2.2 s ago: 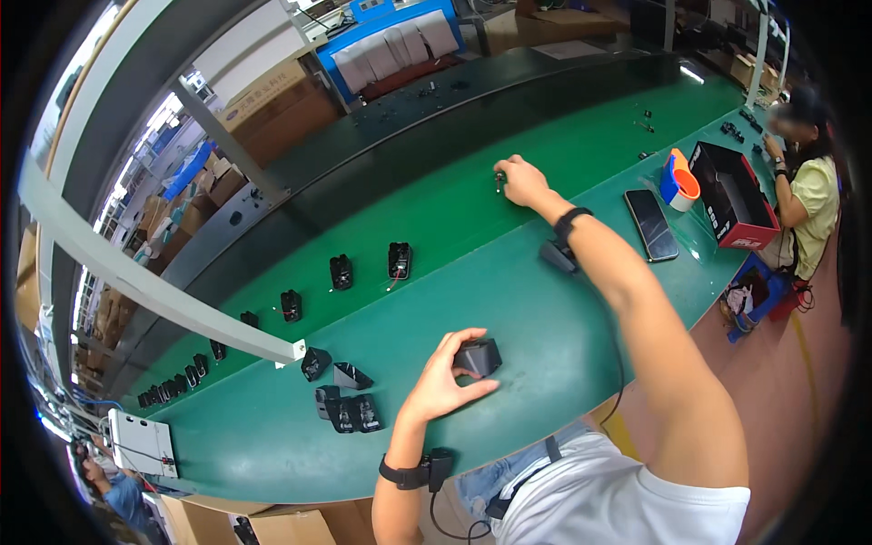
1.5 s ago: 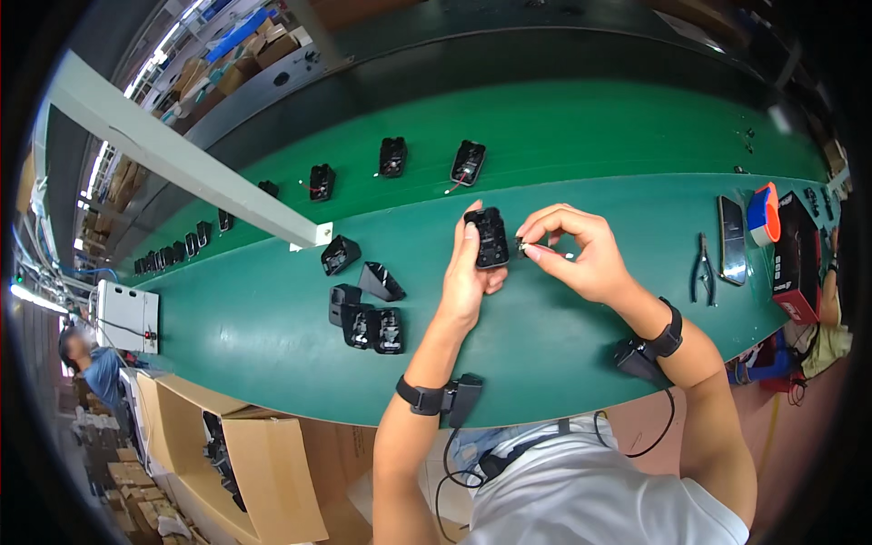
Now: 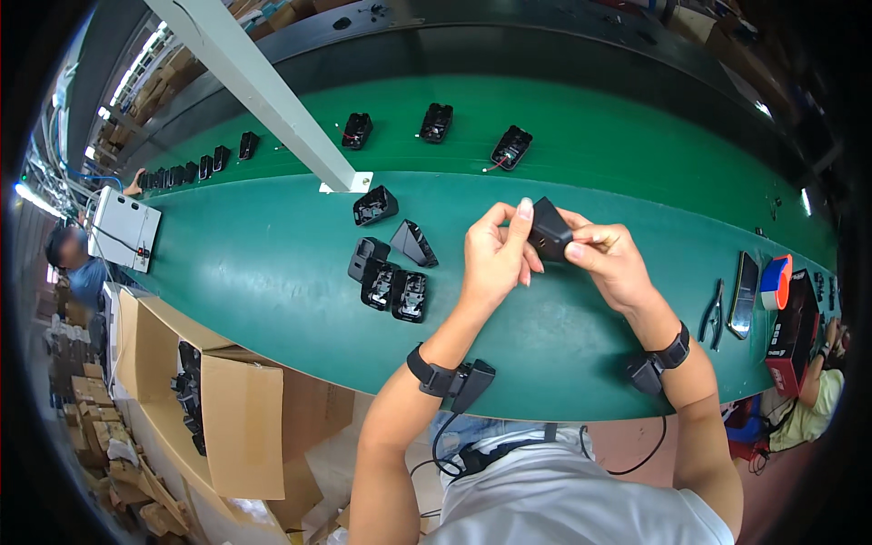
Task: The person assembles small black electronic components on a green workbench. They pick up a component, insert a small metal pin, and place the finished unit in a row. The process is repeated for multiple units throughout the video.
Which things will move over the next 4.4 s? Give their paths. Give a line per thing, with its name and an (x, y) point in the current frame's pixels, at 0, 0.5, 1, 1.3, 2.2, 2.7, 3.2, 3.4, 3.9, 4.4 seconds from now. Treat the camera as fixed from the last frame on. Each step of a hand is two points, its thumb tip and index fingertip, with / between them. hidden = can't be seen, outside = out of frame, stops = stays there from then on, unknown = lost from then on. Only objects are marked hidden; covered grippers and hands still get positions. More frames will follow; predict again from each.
black plastic housing: (549, 229) (554, 242) (553, 249) (571, 186) (625, 154) (566, 146) stops
black plastic housing: (375, 206) (375, 206) (375, 206) (375, 206) (366, 203) (417, 192) (489, 181) (573, 231) (581, 259) (574, 260)
small metal pin with wire: hidden hidden hidden hidden hidden hidden (613, 209) (611, 213) (606, 223) (601, 234)
left hand: (526, 201)/(530, 231) (530, 211)/(537, 202) (524, 212)/(541, 210) (506, 203)/(489, 170) (420, 218)/(395, 188) (408, 209)/(389, 184) (511, 189)/(493, 161) (577, 242)/(578, 221) (568, 262)/(577, 227) (583, 278)/(586, 239)
right hand: (567, 250)/(555, 240) (590, 226)/(548, 225) (582, 231)/(546, 230) (567, 219)/(569, 197) (601, 172)/(600, 152) (736, 199)/(733, 191) (630, 219)/(620, 212) (594, 245)/(589, 234) (584, 265)/(586, 244) (606, 237)/(604, 225)

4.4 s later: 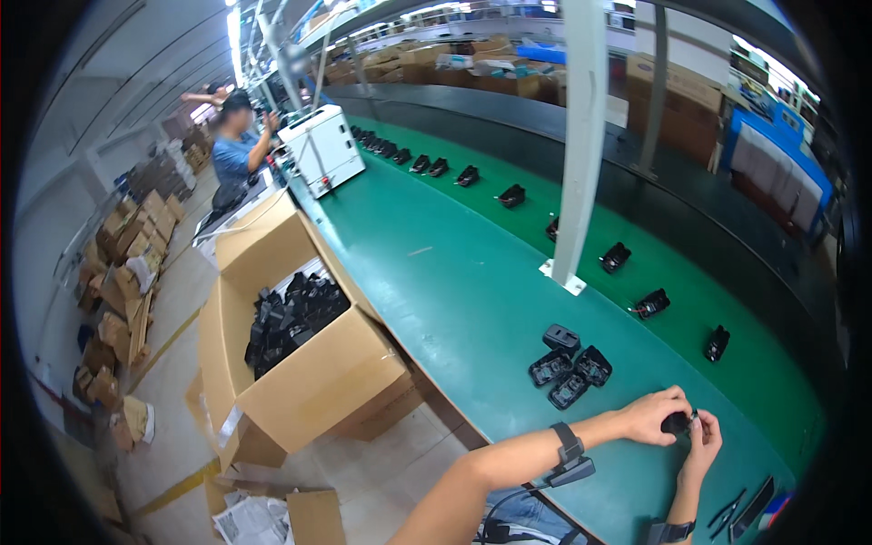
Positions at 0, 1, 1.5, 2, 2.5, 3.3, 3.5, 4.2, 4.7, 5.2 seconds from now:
black plastic housing: (676, 422) (677, 417) (673, 416) (676, 413) (675, 404) (677, 409) (674, 407) (674, 414) (682, 418) (677, 423)
small metal pin with wire: (694, 417) (697, 411) (682, 416) (664, 422) (666, 419) (672, 421) (675, 418) (671, 427) (668, 432) hidden
left hand: (667, 441)/(685, 415) (662, 433)/(680, 414) (662, 437)/(670, 416) (656, 435)/(670, 415) (663, 420)/(671, 403) (657, 429)/(681, 387) (655, 423)/(676, 387) (671, 413)/(676, 403) (675, 419)/(687, 397) (673, 425)/(684, 397)
right hand: (695, 421)/(698, 412) (696, 422)/(701, 405) (679, 429)/(711, 405) (666, 426)/(667, 424) (666, 427)/(668, 417) (674, 428)/(677, 421) (679, 427)/(683, 421) (675, 431)/(679, 429) (670, 436)/(671, 431) (661, 441)/(665, 436)

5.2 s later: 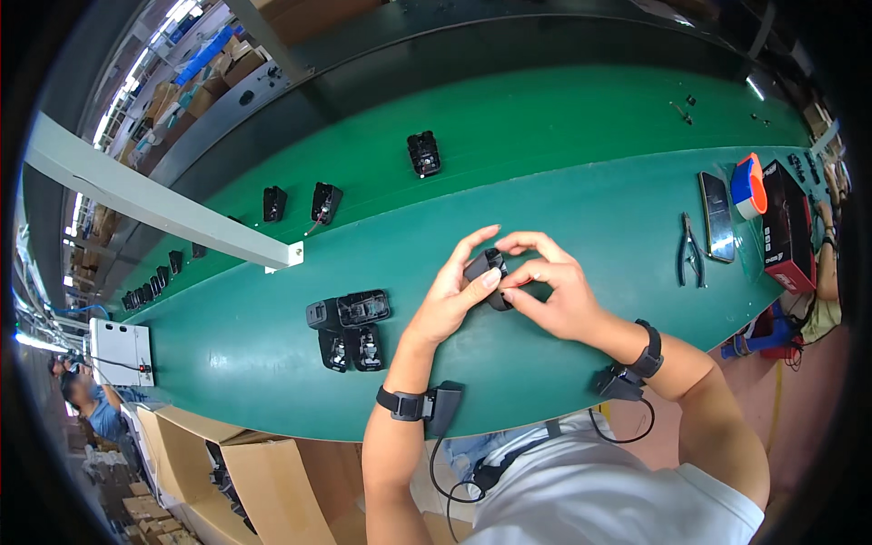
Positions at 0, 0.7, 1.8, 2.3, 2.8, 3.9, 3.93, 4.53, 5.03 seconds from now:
black plastic housing: (490, 278) (491, 271) (475, 296) (474, 289) (516, 152) (489, 150) stops
left hand: (498, 272)/(490, 226) (483, 254)/(496, 230) (517, 255)/(498, 243) (496, 229)/(481, 229) (150, 459)/(123, 434) (142, 441)/(129, 418) (163, 424)/(153, 402) (405, 318)/(350, 284) (404, 316)/(369, 278)
right hand: (508, 294)/(505, 286) (525, 279)/(512, 285) (556, 229)/(525, 223) (551, 214)/(527, 210) (545, 153)/(546, 140) (559, 153)/(548, 126) (564, 157)/(556, 129) (571, 201)/(563, 187) (593, 142)/(586, 126)

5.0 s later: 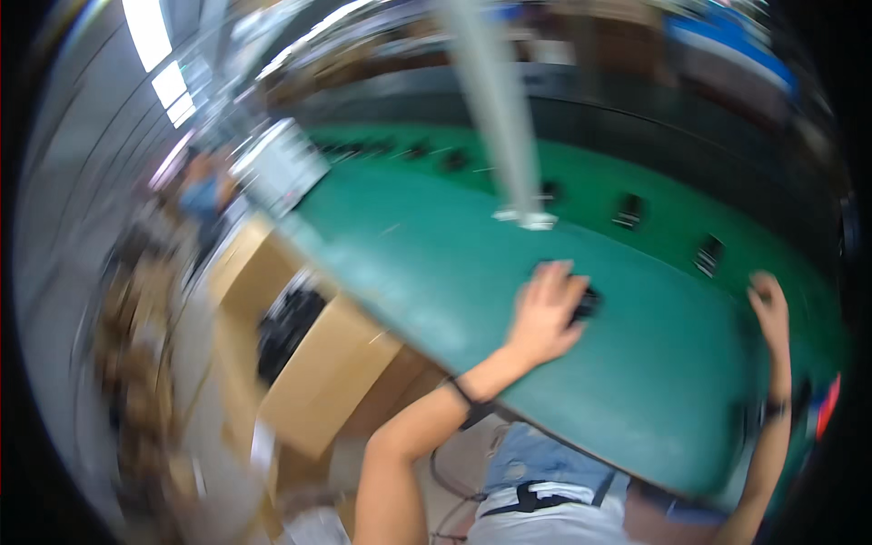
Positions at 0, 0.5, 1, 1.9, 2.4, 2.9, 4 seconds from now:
black plastic housing: hidden (545, 319) (692, 358) (701, 319) (693, 331) (698, 335) (680, 318)
small metal pin with wire: hidden hidden hidden (727, 314) (708, 320) (711, 323) (692, 315)
left hand: (576, 326)/(580, 281) (541, 322)/(546, 285) (681, 376)/(702, 335) (693, 336)/(700, 291) (689, 342)/(699, 312) (700, 331)/(695, 326) (673, 338)/(691, 292)
right hand: (753, 295)/(755, 281) (786, 296)/(801, 281) (820, 305)/(824, 292) (719, 321)/(727, 302) (707, 326)/(711, 319) (717, 329)/(716, 325) (705, 325)/(706, 322)

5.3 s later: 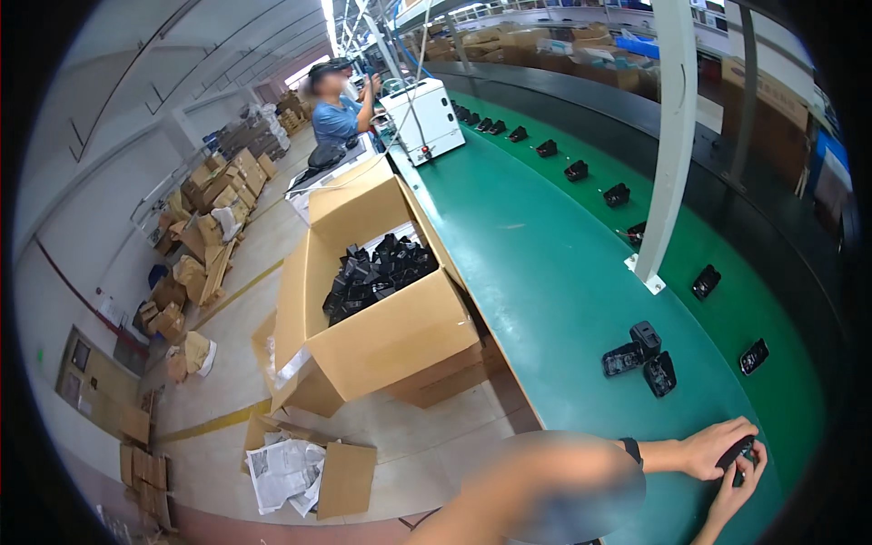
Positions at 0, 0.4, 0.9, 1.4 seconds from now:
left hand: (716, 470)/(753, 426) (722, 467)/(754, 415) (724, 473)/(751, 424) (717, 493)/(752, 443)
right hand: (733, 465)/(735, 463) (737, 461)/(744, 442) (738, 465)/(736, 452) (748, 472)/(740, 459)

